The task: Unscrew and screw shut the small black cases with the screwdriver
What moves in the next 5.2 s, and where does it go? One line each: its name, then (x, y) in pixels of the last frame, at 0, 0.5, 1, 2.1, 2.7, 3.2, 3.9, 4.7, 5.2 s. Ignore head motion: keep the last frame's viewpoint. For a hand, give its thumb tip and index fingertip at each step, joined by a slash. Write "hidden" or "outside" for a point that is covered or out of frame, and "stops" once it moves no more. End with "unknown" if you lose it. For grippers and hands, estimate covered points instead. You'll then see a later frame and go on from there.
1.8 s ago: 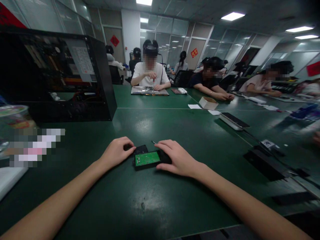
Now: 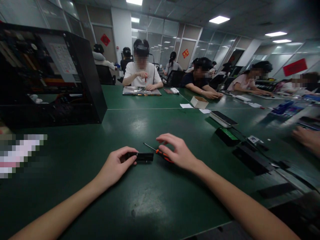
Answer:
flat black case lid: (142, 157) (142, 159) (151, 155) (223, 130) (223, 131) (223, 131) (222, 131) (224, 133) (225, 134)
left hand: (137, 156)/(139, 154) (137, 162)/(142, 157) (138, 161)/(141, 157) (137, 163)/(143, 162) (137, 163)/(143, 164) (137, 166)/(144, 167) (138, 168)/(145, 168) stops
right hand: (162, 145)/(157, 140) (149, 160)/(140, 161) (156, 156)/(148, 151) (224, 130)/(226, 129) (224, 131)/(225, 130) (221, 132)/(225, 130) (226, 130)/(224, 129) unknown

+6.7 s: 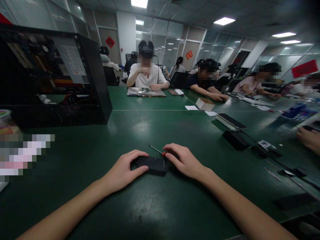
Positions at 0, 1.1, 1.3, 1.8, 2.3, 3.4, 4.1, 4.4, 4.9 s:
orange and black screwdriver: (163, 154) (166, 147) (164, 149) (160, 154) (181, 150) (162, 140) (158, 151) (157, 152) (155, 154)
small black case with green circuit board: (151, 166) (153, 165) (152, 167) (148, 171) stops
flat black case lid: (151, 163) (153, 163) (152, 165) (148, 168) (147, 168) (149, 170) stops
left hand: (147, 167)/(150, 158) (148, 174)/(148, 155) (150, 183)/(151, 149) (149, 176)/(150, 160) (151, 176)/(152, 163) stops
right hand: (165, 156)/(162, 152) (165, 149)/(168, 152) (164, 150)/(164, 154) (161, 156)/(162, 158) (182, 143)/(185, 139) (156, 146)/(145, 142) (151, 152)/(148, 156) (152, 153)/(149, 156) (150, 154)/(147, 157)

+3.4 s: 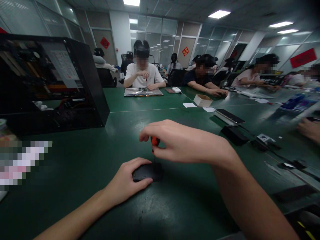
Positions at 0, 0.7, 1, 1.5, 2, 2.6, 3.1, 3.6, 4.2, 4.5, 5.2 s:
orange and black screwdriver: (155, 143) (151, 154) (151, 155) (150, 156) (152, 158) (147, 162) (152, 159) (177, 157) (178, 159) (181, 173) (168, 166)
left hand: (150, 180)/(152, 165) (149, 179)/(150, 165) (150, 178)/(151, 165) (150, 179)/(151, 165) (151, 178)/(152, 166) (151, 178)/(151, 167) (149, 179)/(151, 167) (149, 178)/(151, 166) (150, 178)/(151, 166) (150, 177)/(150, 167) (146, 173)/(147, 158)
right hand: (151, 148)/(140, 144) (146, 155)/(143, 159) (147, 155)/(144, 159) (145, 157)/(142, 160) (143, 165)/(140, 167) (146, 167)/(139, 170) (153, 163)/(153, 164) (177, 154)/(178, 159) (178, 157)/(176, 162) (183, 177)/(177, 173) (166, 170)/(165, 166)

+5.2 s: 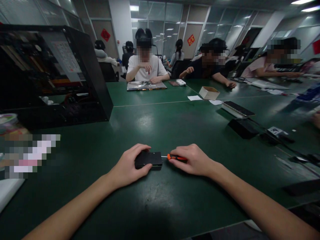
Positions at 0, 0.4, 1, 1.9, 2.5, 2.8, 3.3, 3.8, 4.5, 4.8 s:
orange and black screwdriver: (173, 157) (171, 153) (175, 156) (168, 160) (167, 160) (166, 161) (173, 160) (170, 150) stops
small black case with green circuit board: (149, 161) (147, 154) (147, 154) (147, 154) (146, 153) (146, 153) (150, 158) (147, 160) (145, 165) (198, 158)
flat black case lid: (149, 158) (146, 151) (147, 150) (146, 150) (146, 150) (146, 150) (147, 151) (139, 150) (136, 151) (136, 151)
left hand: (151, 164)/(152, 150) (149, 156)/(147, 146) (148, 157)/(147, 146) (149, 157)/(148, 146) (149, 157)/(149, 146) (149, 157)/(149, 146) (148, 153)/(151, 150) (137, 147)/(137, 147) (129, 139)/(132, 143) (131, 142)/(133, 144)
right hand: (171, 161)/(170, 158) (168, 156)/(168, 156) (172, 160)/(170, 158) (166, 165)/(164, 164) (166, 165)/(165, 163) (163, 166)/(163, 165) (173, 165)/(172, 162) (170, 153)/(169, 150) (145, 175)/(141, 157) (196, 163)/(197, 147)

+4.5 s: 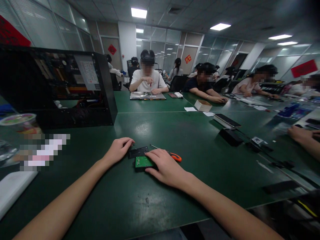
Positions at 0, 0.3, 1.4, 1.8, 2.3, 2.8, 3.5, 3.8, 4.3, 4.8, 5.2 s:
small black case with green circuit board: (146, 163) (191, 157) (252, 156) stops
flat black case lid: (138, 152) (138, 152) (163, 166) (158, 164) (161, 161) (204, 141) (250, 152) (249, 151) (250, 153) (251, 152) (254, 154)
left hand: (133, 141)/(135, 145) (135, 143)/(135, 145) (158, 164)/(160, 166) (155, 163)/(155, 163) (153, 157)/(156, 162) (153, 163)/(159, 155) (154, 162)/(158, 161) (154, 162)/(158, 163) stops
right hand: (146, 172)/(144, 156) (190, 162)/(191, 149) (158, 153)/(155, 162) (161, 157)/(157, 170) (163, 159)/(156, 163) (207, 145)/(200, 139) (254, 156)/(252, 149) (252, 154)/(250, 149) (252, 154)/(249, 153) (252, 153)/(253, 149) (265, 161)/(267, 162)

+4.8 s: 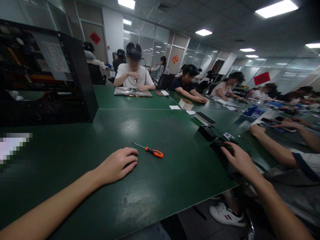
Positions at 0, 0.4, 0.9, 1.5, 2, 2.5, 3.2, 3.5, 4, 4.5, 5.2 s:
small black case with green circuit board: (207, 133) (207, 133) (207, 133) (207, 133) (207, 133) (207, 133) (167, 137) (134, 156) (139, 155) stops
flat black case lid: (208, 131) (208, 131) (208, 131) (208, 131) (208, 131) (208, 131) (168, 133) (134, 153) (139, 153) stops
left hand: (135, 163)/(138, 164) (135, 163)/(138, 164) (136, 162)/(139, 164) (135, 162)/(139, 164) (135, 162)/(139, 164) (135, 162)/(139, 164) (135, 159)/(138, 143) (135, 157)/(137, 151) (134, 156)/(135, 147) (133, 152)/(136, 144) (134, 148)/(133, 141)
right hand: (222, 147)/(224, 144) (231, 154)/(233, 154) (229, 155)/(230, 153) (214, 134)/(216, 141) (214, 133)/(214, 141) (218, 127)/(215, 132) (169, 142)/(172, 139) (139, 164)/(141, 158) (151, 152)/(149, 151) (145, 153)/(145, 150) (146, 159)/(148, 157)

